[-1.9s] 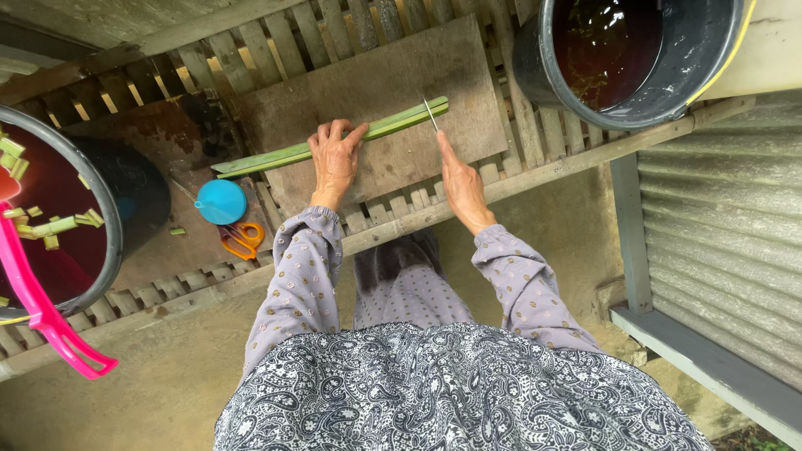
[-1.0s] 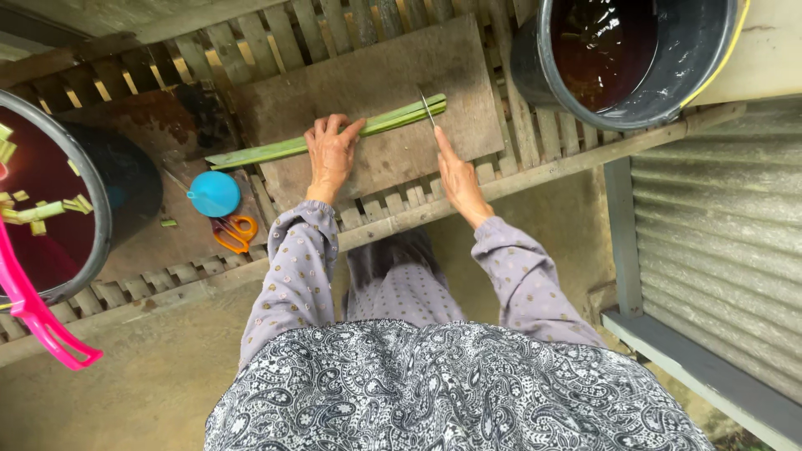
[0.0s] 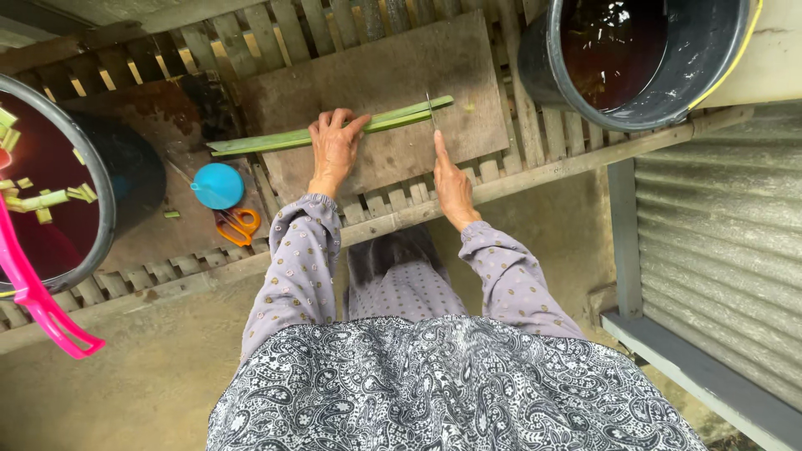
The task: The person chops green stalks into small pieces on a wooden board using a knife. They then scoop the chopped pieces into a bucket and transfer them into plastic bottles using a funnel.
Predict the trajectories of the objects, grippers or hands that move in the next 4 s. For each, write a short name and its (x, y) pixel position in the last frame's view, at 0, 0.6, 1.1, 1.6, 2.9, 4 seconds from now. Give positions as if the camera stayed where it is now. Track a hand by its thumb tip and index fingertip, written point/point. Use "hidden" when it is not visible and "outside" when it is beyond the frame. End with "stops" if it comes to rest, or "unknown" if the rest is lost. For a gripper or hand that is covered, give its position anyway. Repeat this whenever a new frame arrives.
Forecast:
kitchen knife with wooden handle: (434, 119) (487, 119) (438, 127) (425, 122) (428, 112) (425, 113)
right hand: (437, 163)/(442, 130) (477, 161)/(489, 141) (441, 164)/(446, 136) (433, 166)/(434, 136) (445, 164)/(438, 119) (438, 162)/(433, 118)

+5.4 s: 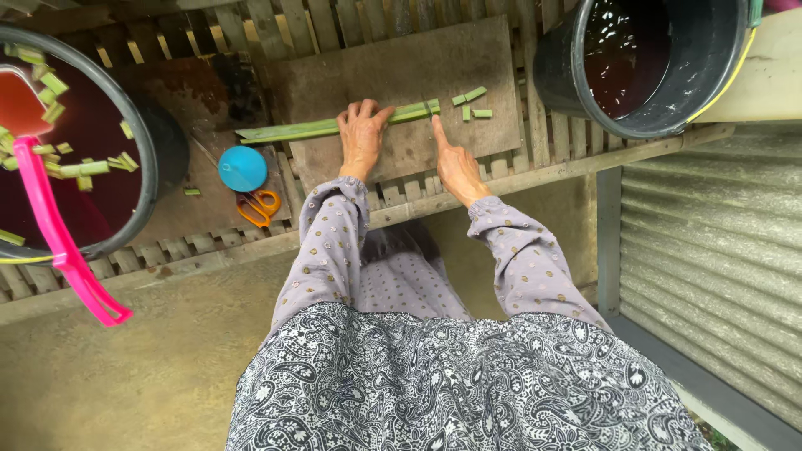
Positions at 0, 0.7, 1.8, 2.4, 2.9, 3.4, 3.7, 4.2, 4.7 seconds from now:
left hand: (384, 124)/(391, 110) (384, 119)/(394, 106) (391, 117)/(392, 102) (392, 117)/(394, 100) (399, 121)/(399, 106) (381, 128)/(383, 106) (383, 128)/(382, 121) (384, 123)/(382, 118) (347, 124)/(346, 103)
right hand: (450, 161)/(440, 116) (443, 154)/(442, 118) (442, 157)/(433, 110) (437, 151)/(433, 106) (431, 156)/(433, 117) (439, 166)/(434, 116) (437, 169)/(434, 118) (436, 161)/(440, 123) (431, 159)/(436, 124)

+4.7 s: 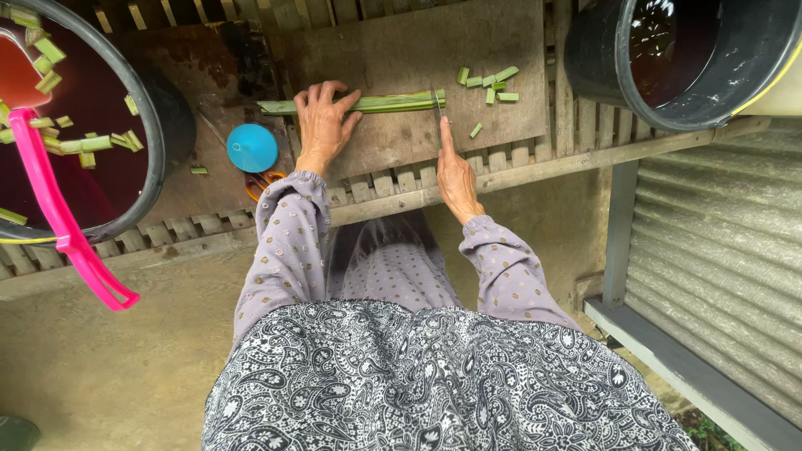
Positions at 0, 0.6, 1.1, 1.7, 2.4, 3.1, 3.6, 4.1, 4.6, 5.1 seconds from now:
kitchen knife with wooden handle: (440, 110) (439, 105) (441, 100) (436, 100) (440, 98) (438, 95) (439, 89) (442, 93) (438, 84) (433, 91)
left hand: (357, 116)/(357, 94) (353, 124)/(366, 105) (356, 122)/(370, 103) (356, 121)/(369, 103) (369, 119)/(380, 102) (372, 119)/(384, 102) (372, 113)/(384, 97) stops
right hand: (441, 154)/(449, 117) (447, 151)/(450, 113) (454, 156)/(451, 107) (450, 156)/(443, 110) (446, 146)/(449, 104) (450, 153)/(448, 103) (451, 145)/(448, 96) (444, 133)/(453, 98) (452, 136)/(446, 93) (447, 143)/(440, 96)

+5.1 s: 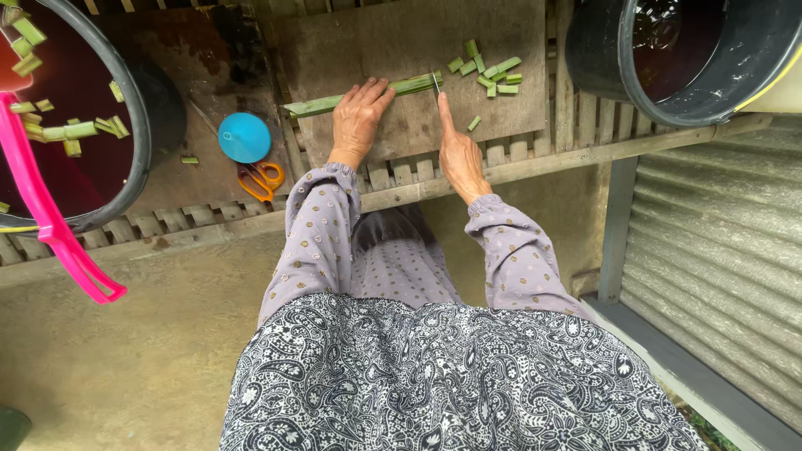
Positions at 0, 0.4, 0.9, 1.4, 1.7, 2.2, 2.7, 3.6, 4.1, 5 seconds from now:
kitchen knife with wooden handle: (439, 88) (438, 88) (435, 87) (439, 92) (443, 97) (431, 92) (427, 95) (435, 89) (421, 88) (435, 91)
left hand: (377, 105)/(390, 89) (361, 106)/(376, 88) (348, 115)/(364, 98) (346, 114)/(362, 96) (350, 116)/(364, 96) (355, 118)/(369, 99) (355, 123)/(368, 103) (358, 111)/(370, 93) stops

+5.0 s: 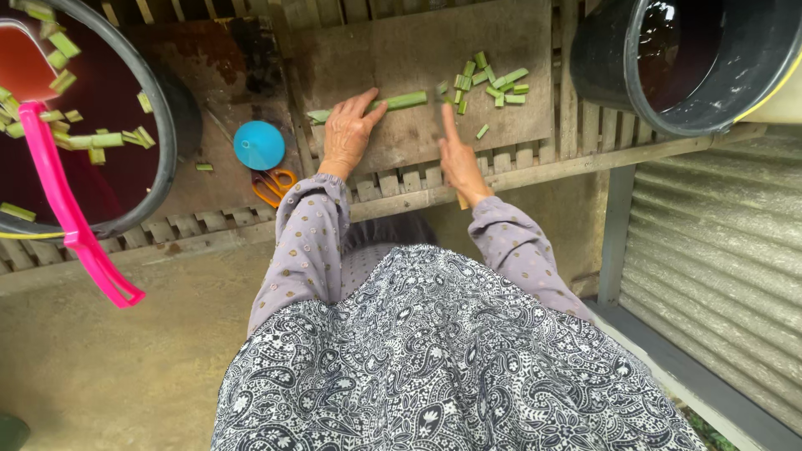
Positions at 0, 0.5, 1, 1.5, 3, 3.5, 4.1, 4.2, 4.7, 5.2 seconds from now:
bunch of long green stalks: (368, 108) (376, 95) (382, 100) (384, 101) (373, 97) (375, 92) (374, 96) (376, 96) (380, 100) (381, 102)
left hand: (370, 120)/(384, 103) (385, 107)/(397, 90) (371, 109)/(383, 93) (370, 115)/(382, 97) (369, 109)/(380, 91) (367, 104)/(380, 86) (374, 105)/(383, 89) (375, 106)/(384, 90) (370, 110)/(380, 95) (368, 112)/(381, 96)
right hand: (443, 146)/(453, 110) (446, 135)/(446, 93) (449, 147)/(441, 94) (445, 150)/(441, 103) (433, 139)/(436, 132) (430, 127)/(437, 129) (433, 132)/(441, 134) (430, 132)/(439, 132) (439, 143)/(441, 134) (436, 144)/(440, 132)

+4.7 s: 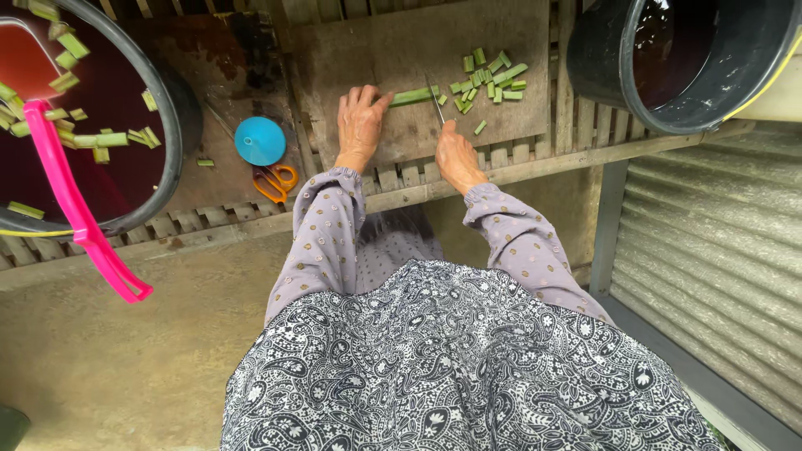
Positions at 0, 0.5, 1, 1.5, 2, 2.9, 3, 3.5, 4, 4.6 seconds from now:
kitchen knife with wooden handle: (437, 106) (436, 109) (447, 115) (429, 106) (422, 106) (428, 113) (413, 113) (412, 111) (411, 127) (417, 119)
bunch of long green stalks: (390, 100) (391, 102) (383, 97) (381, 94) (377, 97) (363, 98) (365, 99) (369, 100) (367, 120) (356, 99)
left hand: (380, 110)/(390, 95) (378, 112)/(392, 96) (376, 106)/(388, 91) (377, 102)/(387, 86) (369, 107)/(382, 90) (362, 107)/(374, 93) (362, 108)/(376, 94) (368, 106)/(373, 89) (363, 127)/(369, 114) (356, 106)/(360, 93)
right hand: (448, 145)/(450, 136) (445, 145)/(449, 133) (448, 143)/(456, 143) (432, 134)/(441, 132) (431, 146)/(435, 136) (422, 141)/(430, 141) (413, 137)/(422, 139) (420, 149)/(423, 138) (417, 162)/(424, 152) (416, 143)/(426, 144)

